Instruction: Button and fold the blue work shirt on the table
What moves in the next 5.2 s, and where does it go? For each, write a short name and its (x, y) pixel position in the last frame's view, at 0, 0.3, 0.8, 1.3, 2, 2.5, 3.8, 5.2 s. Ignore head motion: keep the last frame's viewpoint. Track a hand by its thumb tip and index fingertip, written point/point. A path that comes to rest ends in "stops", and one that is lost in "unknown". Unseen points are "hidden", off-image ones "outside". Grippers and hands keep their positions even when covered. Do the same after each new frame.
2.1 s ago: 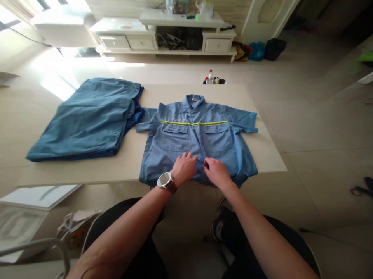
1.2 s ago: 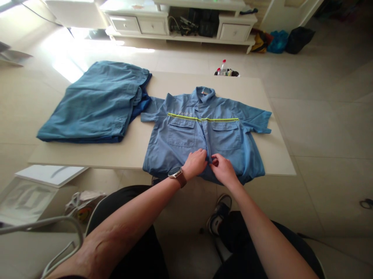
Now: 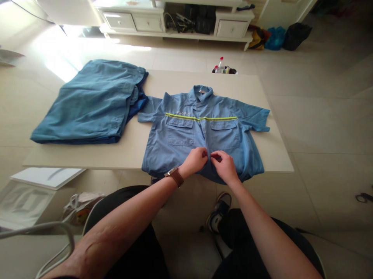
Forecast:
blue work shirt with yellow stripe: (203, 133) (203, 133) (203, 133) (203, 134) (203, 134) (203, 134) (205, 134) (206, 141)
left hand: (204, 157)/(208, 159) (210, 156)/(206, 159) (212, 155)/(206, 157) (210, 155)/(207, 155) (210, 154)/(206, 155) (211, 154)/(205, 151) (212, 159)/(209, 151) (204, 162)/(210, 159)

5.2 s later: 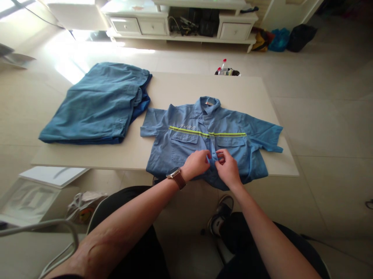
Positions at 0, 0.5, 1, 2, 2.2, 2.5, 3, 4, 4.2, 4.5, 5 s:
left hand: (206, 164)/(213, 160) (207, 157)/(210, 154) (206, 156)/(211, 153) (215, 155)/(213, 154) (211, 155)/(211, 153) (212, 156)/(211, 153) (214, 155)/(212, 153) (215, 155)/(210, 151) (215, 155)/(209, 151) (215, 155)/(209, 151) (217, 155)/(208, 154)

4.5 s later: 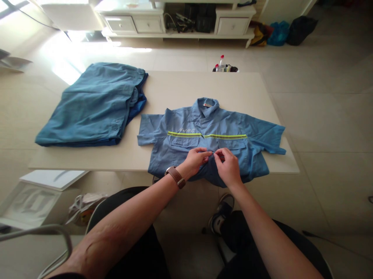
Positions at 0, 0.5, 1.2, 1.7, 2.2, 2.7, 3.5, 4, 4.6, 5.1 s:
blue work shirt with yellow stripe: (207, 143) (208, 143) (208, 143) (209, 144) (210, 150) (211, 153) stops
left hand: (213, 154)/(207, 150) (215, 154)/(205, 153) (212, 153)/(206, 149) (217, 159)/(212, 150) (211, 172)/(217, 173) (210, 177)/(212, 181) (212, 158)/(216, 156) (212, 155)/(216, 156) (212, 156)/(216, 153) (216, 153)/(216, 155)
right hand: (216, 154)/(215, 156) (215, 155)/(213, 159) (216, 153)/(215, 157) (216, 153)/(218, 154) (213, 153)/(221, 150) (216, 158)/(215, 152) (220, 153)/(220, 156) stops

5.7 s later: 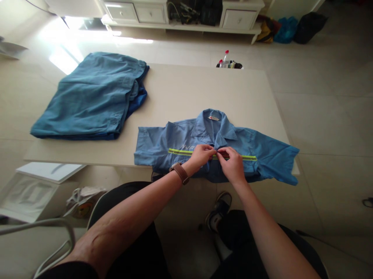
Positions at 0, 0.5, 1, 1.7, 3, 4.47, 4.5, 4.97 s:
blue work shirt with yellow stripe: (213, 153) (213, 153) (213, 155) (213, 155) (213, 155) (203, 148) stops
left hand: (217, 152)/(216, 153) (217, 152)/(214, 154) (217, 154)/(213, 157) (217, 154)/(214, 154) (218, 156)/(217, 147) (189, 167)/(192, 152) (188, 167)/(191, 152) (191, 168)/(192, 155)
right hand: (218, 152)/(217, 153) (218, 152)/(218, 154) (218, 153)/(221, 152) (217, 153)/(218, 154) (219, 150)/(221, 153) (217, 129)/(216, 126) (219, 128)/(217, 125) (192, 141)/(193, 131)

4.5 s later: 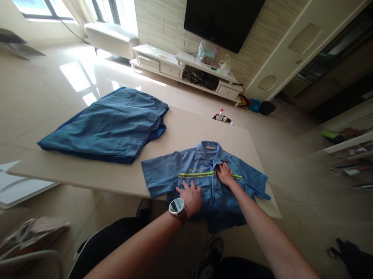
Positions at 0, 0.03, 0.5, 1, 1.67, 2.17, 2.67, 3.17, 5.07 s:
blue work shirt with yellow stripe: (208, 184) (208, 184) (209, 186) (203, 173) (205, 170) (207, 169) (208, 169) (207, 170) (209, 168)
left hand: (199, 202)/(200, 187) (199, 202)/(200, 187) (201, 204)/(200, 190) (201, 205)/(201, 191) (199, 205)/(199, 195) (202, 207)/(204, 194) (203, 205)/(203, 197) (202, 205)/(203, 197) (204, 210)/(204, 201)
right hand: (219, 169)/(217, 165) (221, 168)/(218, 164) (198, 176)/(199, 166) (199, 150)/(201, 144) (217, 156)/(217, 151) unknown

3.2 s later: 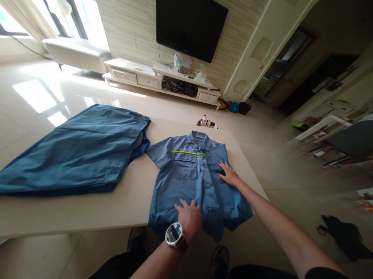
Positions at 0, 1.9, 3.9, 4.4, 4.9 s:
blue work shirt with yellow stripe: (198, 179) (200, 177) (221, 211) (218, 207) (203, 178)
left hand: (198, 219)/(198, 209) (201, 224)/(200, 213) (144, 240)/(141, 242) (143, 198)/(144, 184) (176, 156)/(172, 152)

